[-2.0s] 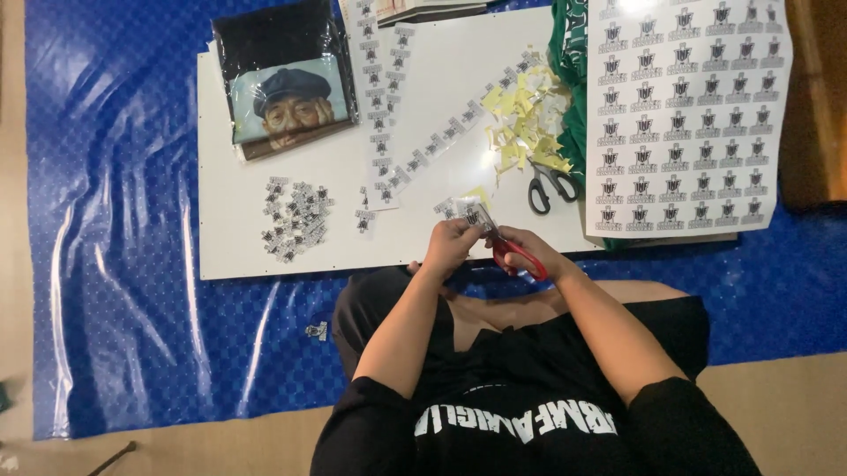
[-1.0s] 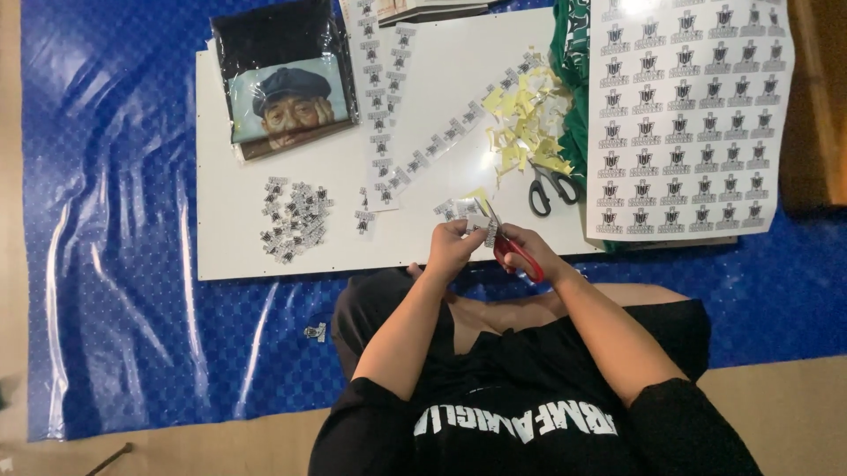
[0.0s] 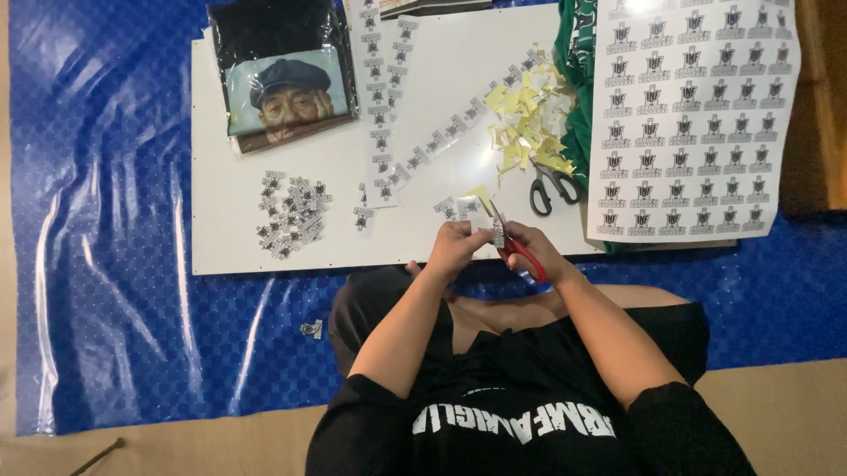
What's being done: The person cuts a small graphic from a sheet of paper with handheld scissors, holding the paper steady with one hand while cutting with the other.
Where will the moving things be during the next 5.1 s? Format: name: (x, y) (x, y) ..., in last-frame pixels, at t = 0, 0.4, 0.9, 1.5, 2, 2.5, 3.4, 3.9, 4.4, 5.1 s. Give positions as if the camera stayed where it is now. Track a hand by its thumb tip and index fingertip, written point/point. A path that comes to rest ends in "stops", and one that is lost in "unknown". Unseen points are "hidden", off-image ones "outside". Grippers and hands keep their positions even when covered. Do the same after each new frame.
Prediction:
small printed logo cutout: (491, 231) (490, 232) (486, 232) (479, 226) (477, 209) (473, 211) (472, 212) (476, 207) stops
left hand: (500, 229)/(494, 238) (496, 231)/(491, 239) (485, 234)/(480, 242) (479, 225)/(470, 236) (491, 219)/(478, 227) (480, 221)/(467, 234) (482, 226)/(473, 237) (485, 220)/(487, 224) (480, 229)/(476, 235) (488, 219)/(489, 231)

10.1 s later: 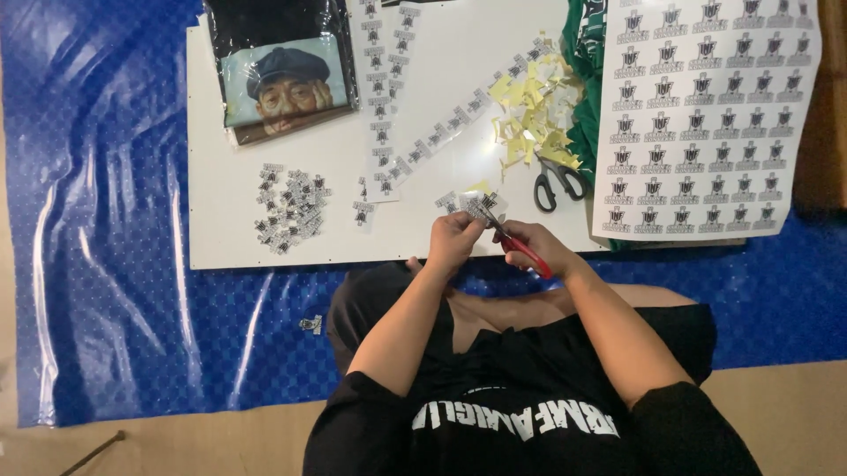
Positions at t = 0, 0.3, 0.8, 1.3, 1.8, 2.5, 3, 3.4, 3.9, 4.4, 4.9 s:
right hand: (499, 261)/(503, 250) (500, 260)/(503, 248) (499, 258)/(500, 247) (500, 258)/(502, 248) (501, 259)/(499, 249) (503, 264)/(502, 254) (501, 260)/(501, 251) (500, 261)/(502, 248) (500, 260)/(499, 248) (502, 259)/(502, 253) (511, 246)/(503, 249)

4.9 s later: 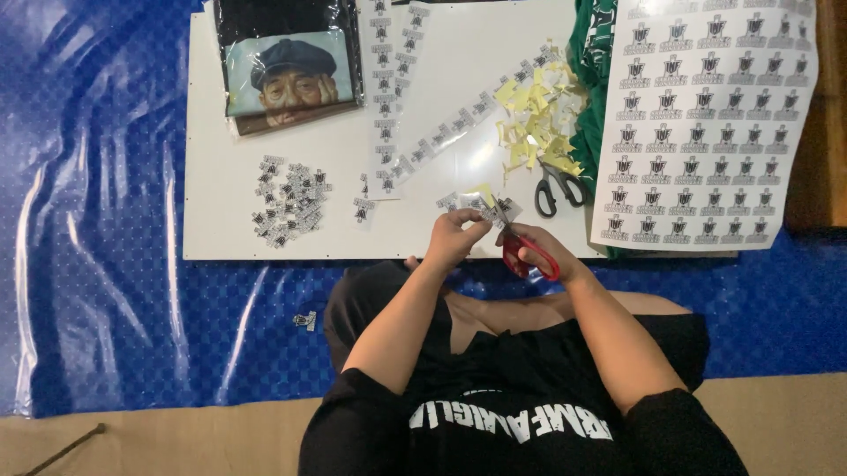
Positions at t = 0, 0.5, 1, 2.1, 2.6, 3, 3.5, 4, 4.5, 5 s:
right hand: (515, 247)/(505, 250) (513, 257)/(498, 253) (510, 260)/(500, 253) (507, 257)/(494, 251) (506, 259)/(494, 249) (499, 264)/(492, 250) stops

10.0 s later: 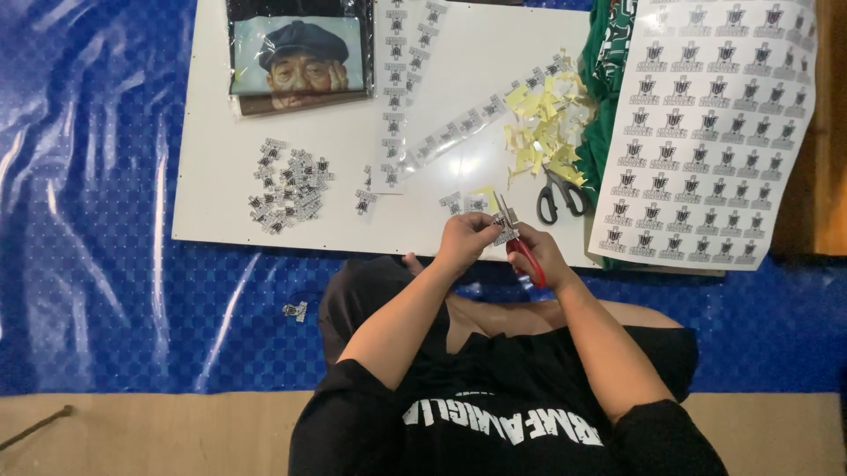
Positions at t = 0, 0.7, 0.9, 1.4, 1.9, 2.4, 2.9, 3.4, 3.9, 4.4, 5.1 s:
small printed logo cutout: (506, 233) (501, 229) (497, 229) (495, 218) (485, 222) (482, 225) (485, 228) (493, 236) (492, 236) (497, 237) (507, 237)

